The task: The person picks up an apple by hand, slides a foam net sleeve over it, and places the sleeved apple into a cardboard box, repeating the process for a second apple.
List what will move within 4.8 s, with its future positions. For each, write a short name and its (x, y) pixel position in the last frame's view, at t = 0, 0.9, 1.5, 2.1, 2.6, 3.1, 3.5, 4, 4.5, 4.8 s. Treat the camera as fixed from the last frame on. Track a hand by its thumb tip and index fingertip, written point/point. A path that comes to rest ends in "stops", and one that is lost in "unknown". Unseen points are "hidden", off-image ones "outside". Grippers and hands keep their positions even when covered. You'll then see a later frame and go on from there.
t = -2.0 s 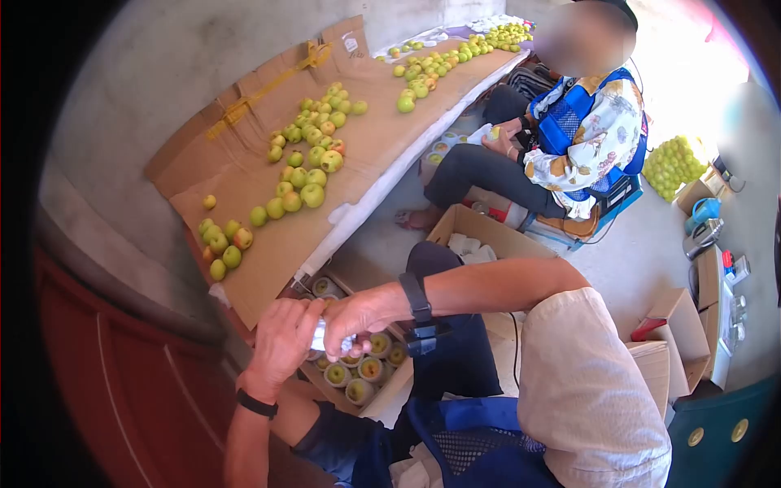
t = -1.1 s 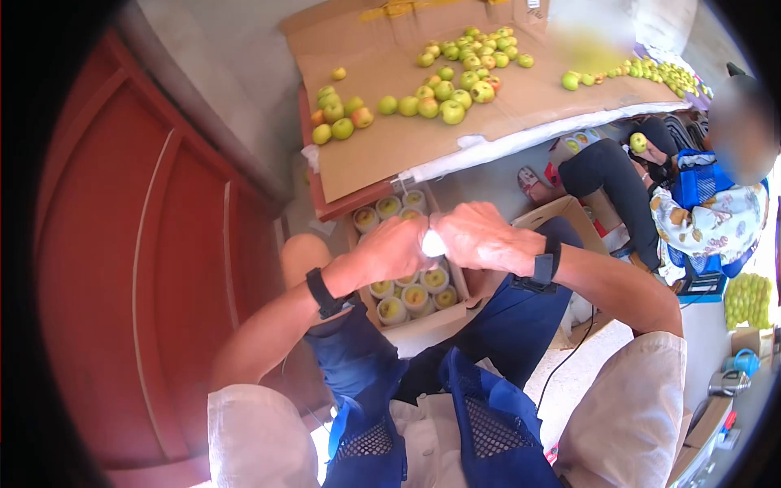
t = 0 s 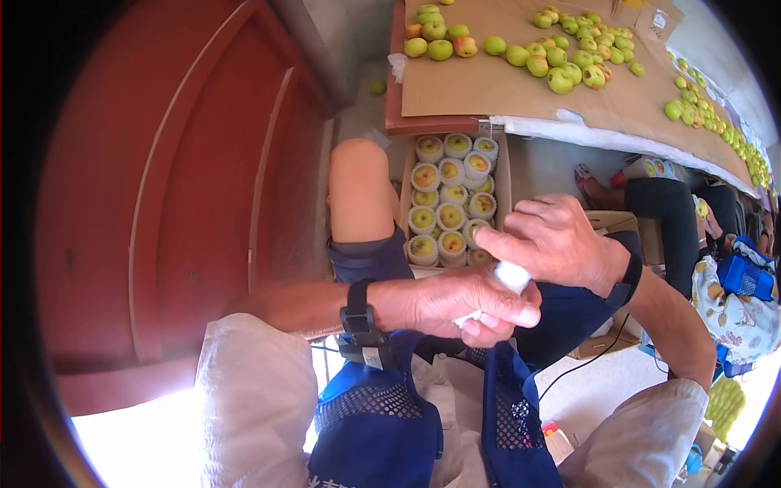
stack of white foam net sleeves: (508, 279) (517, 297) (466, 79) (483, 102) (496, 114) (486, 94) (509, 117) (488, 89) (635, 53) (661, 107)
smooth green apple: (377, 87) (377, 87) (377, 87) (377, 87) (377, 87) (377, 87) (359, 67) (336, 46) (389, 21) (496, 54)
left hand: (535, 316)/(526, 313) (538, 341)/(534, 354) (416, 36)/(409, 42) (367, 90)/(368, 92) (380, 90)/(373, 78) (380, 91)/(374, 81) (354, 64)/(357, 60) (317, 36)/(351, 35) (377, 0)/(416, 14) (511, 57)/(503, 47)
right hand: (512, 257)/(488, 234) (494, 256)/(475, 236) (477, 91)/(475, 76) (471, 111)/(478, 95) (485, 124)/(493, 108) (481, 102)/(482, 99) (497, 122)/(498, 116) (476, 96)/(481, 84) (601, 46)/(603, 49) (644, 91)/(638, 95)

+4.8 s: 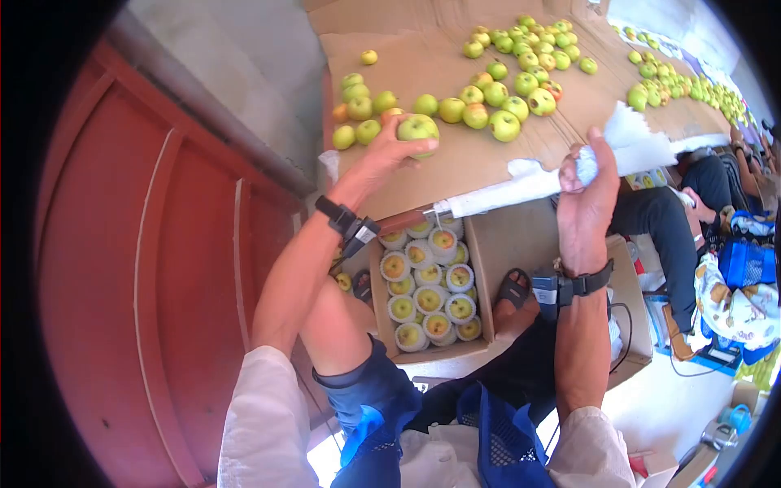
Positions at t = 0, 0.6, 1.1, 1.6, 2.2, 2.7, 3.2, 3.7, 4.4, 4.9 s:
stack of white foam net sleeves: (622, 146) (652, 168) (663, 174) (631, 151) (460, 159) (356, 154) (377, 147) (380, 144) (384, 146) (387, 146)
smooth green apple: (417, 134) (549, 132) (543, 121) stops
left hand: (431, 139)/(423, 121) (555, 151)/(552, 117) (547, 130)/(539, 106) (549, 132)/(548, 118) (482, 177)/(482, 154) (372, 154)/(370, 127) (383, 170)/(371, 128) (377, 163)/(373, 146) (384, 166)/(378, 159) (388, 159)/(379, 150)
right hand: (597, 134)/(591, 139) (634, 151)/(629, 160) (644, 159)/(637, 170) (610, 154)/(608, 154) (438, 208)/(451, 160) (449, 181)/(463, 160) (462, 174)/(462, 160) (481, 168)/(476, 160) (485, 172)/(478, 165) (478, 171)/(475, 162)

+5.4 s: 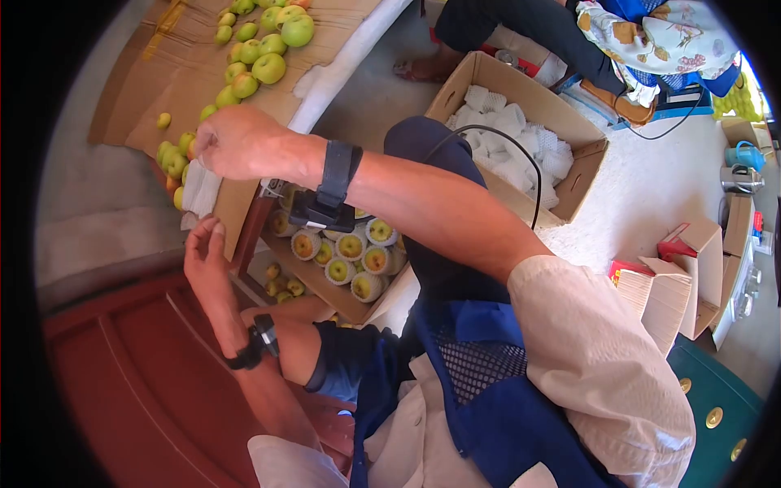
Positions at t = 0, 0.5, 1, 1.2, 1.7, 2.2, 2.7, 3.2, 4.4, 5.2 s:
stack of white foam net sleeves: (201, 187) (201, 187) (201, 187) (201, 187) (199, 187) (195, 186) (176, 208) stops
single white foam net sleeve: hidden hidden hidden hidden hidden hidden (200, 168) (195, 188) (201, 201) (209, 181)
left hand: (211, 225)/(209, 219) (183, 171)/(184, 160) (162, 219)/(160, 215) (169, 217)/(170, 212) (211, 204)/(200, 198) (205, 202)/(201, 199) (203, 192)/(196, 188) (191, 197)/(192, 181) (202, 196)/(199, 189) (213, 192)/(199, 177)
right hand: (209, 156)/(207, 154) (248, 76)/(242, 74) (232, 88)/(232, 83) (248, 46)/(245, 42) (252, 77)/(251, 75) (246, 136)/(239, 134) (215, 185)/(217, 171) (202, 186)/(199, 176) (210, 216)/(204, 195) (218, 178)/(218, 173)

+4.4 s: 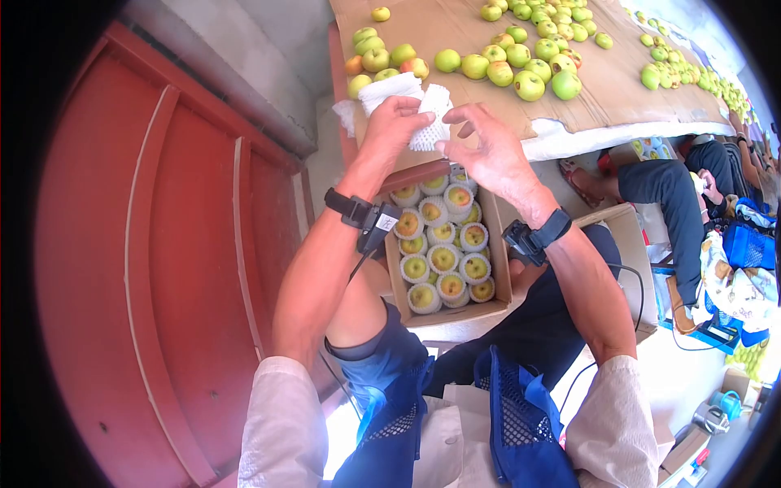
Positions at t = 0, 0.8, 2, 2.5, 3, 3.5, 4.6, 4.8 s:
single white foam net sleeve: (431, 118) (454, 114) (464, 117) (475, 114) (464, 113) (462, 111) (462, 118) (453, 116)
left hand: (431, 115)/(420, 104) (456, 127)/(446, 100) (443, 112)/(453, 108) (449, 133)/(452, 110) (435, 121)/(441, 92) (440, 134)/(441, 96) (449, 121)/(447, 113) (435, 110)/(438, 106)
right hand: (447, 143)/(453, 121) (465, 122)/(461, 116) (489, 113)/(475, 113) (505, 105)/(492, 103) (493, 104)/(478, 104) (492, 100)/(478, 95) (467, 115)/(463, 105) (458, 119)/(453, 111)

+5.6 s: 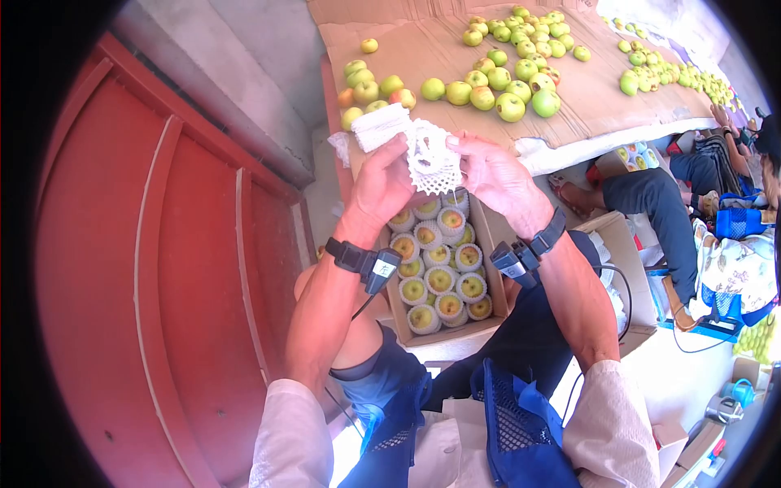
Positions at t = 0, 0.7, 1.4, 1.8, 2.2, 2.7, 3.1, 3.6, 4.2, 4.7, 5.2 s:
yellow-green apple with dark spots: (510, 107) (510, 107) (506, 106) (488, 118) (450, 149) (450, 141) stops
single white foam net sleeve: (431, 156) (421, 145) (393, 129) (378, 123) (377, 126) (390, 130) (411, 133) (427, 124) (437, 137) (447, 121) (455, 139)
left hand: (404, 139)/(414, 123) (391, 127)/(399, 115) (359, 114)/(376, 101) (343, 110)/(362, 96) (345, 112)/(358, 100) (362, 111)/(375, 101) (409, 124)/(402, 109) (387, 112)/(394, 105) (403, 120)/(418, 112) (423, 112)/(429, 98) (437, 129)/(437, 134)
right hand: (453, 142)/(448, 142) (465, 145)/(463, 145) (503, 113)/(518, 93) (499, 114)/(487, 115) (457, 165)/(453, 129) (445, 126)/(449, 110) (427, 115)/(428, 131) (453, 113)/(447, 110) (458, 119)/(441, 116) (470, 88)/(453, 102) (468, 117)/(463, 122)

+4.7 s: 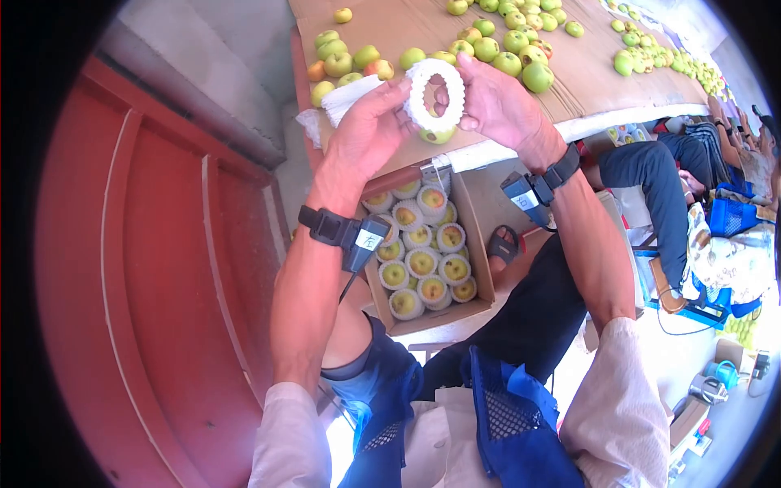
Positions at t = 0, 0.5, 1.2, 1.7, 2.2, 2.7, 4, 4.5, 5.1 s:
yellow-green apple with dark spots: (437, 131) (437, 131) (437, 131) (439, 118) (433, 109) (428, 92) (420, 87) (399, 123) (402, 205)
single white foam net sleeve: (434, 95) (441, 115) (438, 122) (440, 125) (436, 118) (432, 103) (426, 100) (411, 123) (415, 182)
left hand: (406, 85)/(413, 69) (420, 104)/(421, 109) (417, 103)/(417, 113) (413, 108)/(413, 118) (403, 103)/(415, 108) (394, 88)/(404, 86) (388, 88)/(401, 92) (374, 105)/(388, 111) (404, 150)/(409, 168)
right hand: (463, 59)/(442, 73) (457, 90)/(450, 96) (445, 98)/(448, 102) (449, 96)/(449, 104) (446, 85)/(446, 92) (449, 67)/(444, 73) (467, 61)/(446, 67) (410, 118)/(428, 77) (424, 200)/(417, 154)

